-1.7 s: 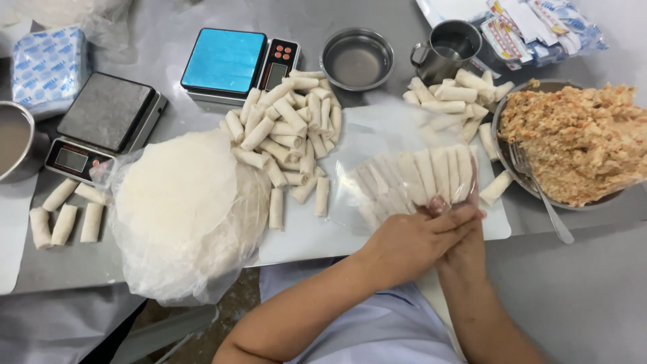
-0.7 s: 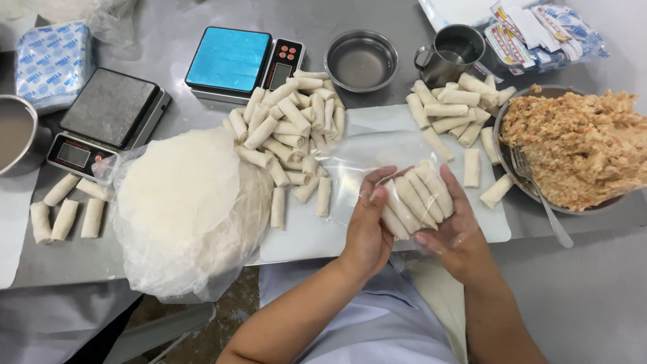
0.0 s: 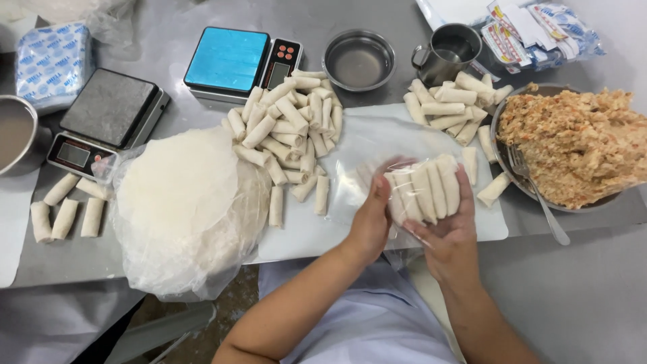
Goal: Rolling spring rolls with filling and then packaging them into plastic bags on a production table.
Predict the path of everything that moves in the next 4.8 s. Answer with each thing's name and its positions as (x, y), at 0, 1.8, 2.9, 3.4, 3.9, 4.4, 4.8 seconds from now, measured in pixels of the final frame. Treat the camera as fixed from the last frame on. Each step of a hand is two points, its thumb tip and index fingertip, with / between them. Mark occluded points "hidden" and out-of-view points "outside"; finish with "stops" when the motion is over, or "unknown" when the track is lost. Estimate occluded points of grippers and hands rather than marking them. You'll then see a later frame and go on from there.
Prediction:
clear plastic bag with spring rolls: (423, 192) (477, 159) (494, 175) (415, 238) (418, 247) (425, 257) (417, 259)
left hand: (376, 172)/(404, 156) (470, 216)/(471, 206) (436, 246)/(440, 233) (389, 215)/(417, 199) (397, 214)/(427, 211) (408, 221)/(431, 222) (397, 226)/(417, 225)
right hand: (405, 224)/(463, 168) (461, 176)/(515, 139) (473, 197)/(549, 152) (444, 267)/(427, 205) (439, 257)/(428, 213) (443, 274)/(448, 266) (445, 285)/(420, 256)

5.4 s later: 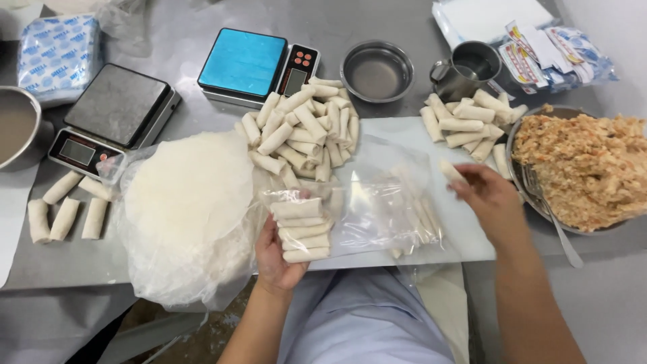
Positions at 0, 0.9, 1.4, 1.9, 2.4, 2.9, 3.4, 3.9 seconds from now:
clear plastic bag with spring rolls: (313, 227) (387, 259) (329, 250) (333, 250) (374, 226) stops
clear bag with two rows of spring rolls: (406, 214) (406, 214) (407, 205) (449, 204) (479, 196) (468, 194) stops
clear plastic bag: (389, 172) (389, 172) (389, 172) (433, 170) (430, 167) (417, 157) stops
single spring roll: (453, 174) (385, 232) (319, 218) (332, 220) (399, 207) hidden hidden hidden
bunch of spring rolls: hidden hidden hidden hidden hidden (268, 123) (314, 186) (286, 171)
left hand: (274, 209)/(299, 192) (355, 224)/(397, 221) (295, 213)/(340, 214) (332, 228)/(339, 221) (316, 160)/(310, 136) (273, 131)/(264, 116) (296, 177)/(310, 157) (287, 162)/(281, 144)
right hand: (453, 188)/(458, 172) (422, 273)/(414, 238) (438, 226)/(445, 217) (463, 208)/(485, 183) (452, 201)/(448, 182) (388, 182)/(382, 177) (317, 204)/(335, 170) (320, 131)/(321, 117)

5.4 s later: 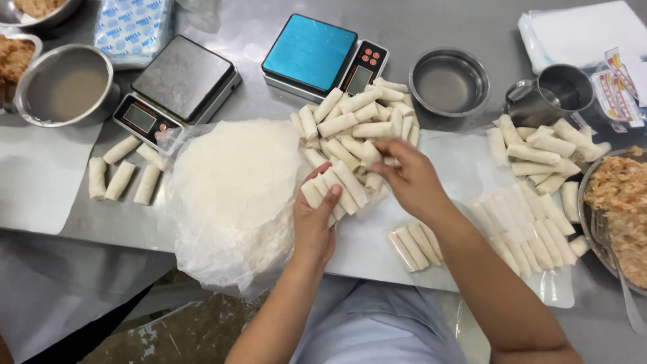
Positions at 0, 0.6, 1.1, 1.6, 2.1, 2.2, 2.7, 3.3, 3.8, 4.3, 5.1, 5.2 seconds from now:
clear plastic bag with spring rolls: (417, 250) (417, 250) (417, 250) (417, 250) (417, 250) (434, 230) (437, 231) (441, 241) (434, 247) (430, 236) (426, 242) (425, 241)
bunch of spring rolls: (335, 190) (327, 214) (354, 208) (446, 245) (627, 304) (556, 322) (476, 363) (461, 302) (445, 274) (446, 256) (437, 264) (434, 262)
left hand: (340, 183)/(328, 165) (337, 212)/(316, 186) (364, 213)/(341, 181) (419, 248)/(423, 211) (456, 309)/(455, 272) (447, 304)/(450, 301) (445, 302)/(446, 308) (456, 315)/(451, 318) (459, 324)/(457, 319) (449, 292)/(461, 286) (426, 317)/(439, 315) (423, 318)/(436, 318)
right hand: (369, 166)/(368, 144) (347, 159)/(347, 152) (393, 213)/(396, 186) (416, 277)/(481, 228) (597, 324)/outside (552, 354)/(584, 303) outside/(470, 309) (459, 328)/(482, 291) (461, 309)/(475, 280) (479, 285)/(492, 278) (425, 291)/(456, 250) (421, 283)/(460, 243)

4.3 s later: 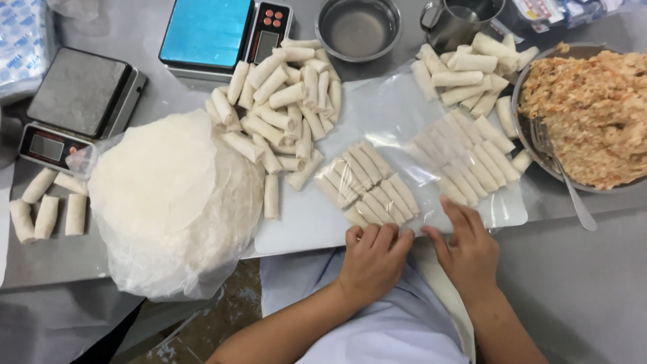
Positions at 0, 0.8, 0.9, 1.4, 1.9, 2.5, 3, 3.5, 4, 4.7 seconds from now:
bunch of spring rolls: (382, 205) (375, 216) (373, 215) stops
bunch of spring rolls: hidden hidden hidden hidden (251, 133) (245, 158) (249, 146) (255, 147) (248, 161) (461, 153)
left hand: (396, 240)/(406, 231) (382, 271)/(393, 266) (379, 272)/(390, 269) (363, 279)/(379, 269) (240, 143)/(245, 129) (235, 146)/(248, 140) (245, 137)/(248, 126) (261, 141)/(252, 129) (250, 151)/(242, 137) (423, 199)/(404, 157)
right hand: (429, 225)/(439, 215) (374, 246)/(397, 197) (370, 239)/(400, 188) (390, 237)/(400, 203) (270, 127)/(270, 107) (265, 83)/(259, 73) (264, 108)/(263, 103) (272, 140)/(269, 119) (274, 126)/(275, 103) (452, 176)/(481, 134)

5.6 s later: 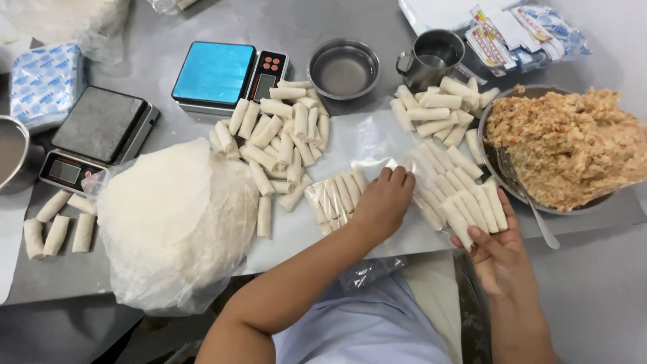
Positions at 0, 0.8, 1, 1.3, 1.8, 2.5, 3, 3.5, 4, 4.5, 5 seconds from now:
clear plastic bag: (389, 152) (416, 175) (429, 189) (391, 167) (322, 198) (341, 201) (374, 200) (386, 198) (403, 212) (402, 233) (383, 240)
bunch of spring rolls: (475, 212) (457, 210) (461, 211) (503, 217) (415, 224) (408, 256) (413, 220) (392, 208) (389, 188) (385, 218) (369, 233)
left hand: (399, 200)/(407, 184) (437, 188)/(423, 200) (431, 192)/(434, 196) (406, 170)/(401, 161) (358, 205)/(353, 212) (375, 230)/(398, 203) (394, 247)/(403, 216) (398, 250)/(418, 221) (426, 304)/(458, 291) (346, 218)/(357, 195) (343, 225)/(360, 205)
right hand: (473, 232)/(497, 193) (448, 227)/(479, 188) (447, 228)/(479, 191) (489, 238)/(528, 199) (414, 248)/(435, 200) (419, 272)/(413, 216) (404, 243)/(417, 203) (398, 244)/(414, 202) (389, 216)/(421, 169) (399, 243)/(416, 191) (387, 260)/(385, 207)

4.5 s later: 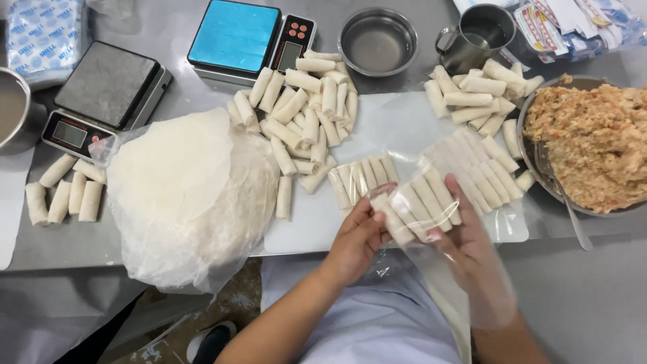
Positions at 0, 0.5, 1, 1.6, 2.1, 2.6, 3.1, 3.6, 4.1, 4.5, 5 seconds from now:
clear plastic bag: (435, 224) (413, 230) (306, 190) (370, 209) (377, 230) (382, 236) (385, 240) (376, 217) (365, 209) (370, 219) (361, 226)
bunch of spring rolls: (417, 207) (398, 222) (288, 196) (352, 213) (363, 230) (369, 236) (374, 242) (344, 202) (348, 203) (345, 196) (348, 229)
single spring roll: hidden (478, 85) (477, 80) (420, 181) (392, 208) (401, 215) (384, 209) (368, 195) (355, 183) (351, 189) (346, 198)
left hand: (376, 206)/(386, 181) (373, 212)/(389, 192) (252, 181)/(276, 155) (316, 187)/(347, 175) (333, 195)/(369, 181) (337, 196)/(377, 193) (340, 193)/(391, 195) (415, 197)/(415, 193) (431, 209)/(431, 204) (424, 214)/(421, 211) (438, 235)/(441, 233)
right hand: (430, 234)/(451, 180) (415, 251)/(415, 196) (479, 95)/(485, 69) (437, 202)/(429, 176) (409, 242)/(395, 194) (423, 245)/(412, 211) (411, 227)/(413, 214) (399, 225)/(398, 218) (402, 229)/(402, 230) (398, 230)/(408, 243) (396, 239)/(404, 241)

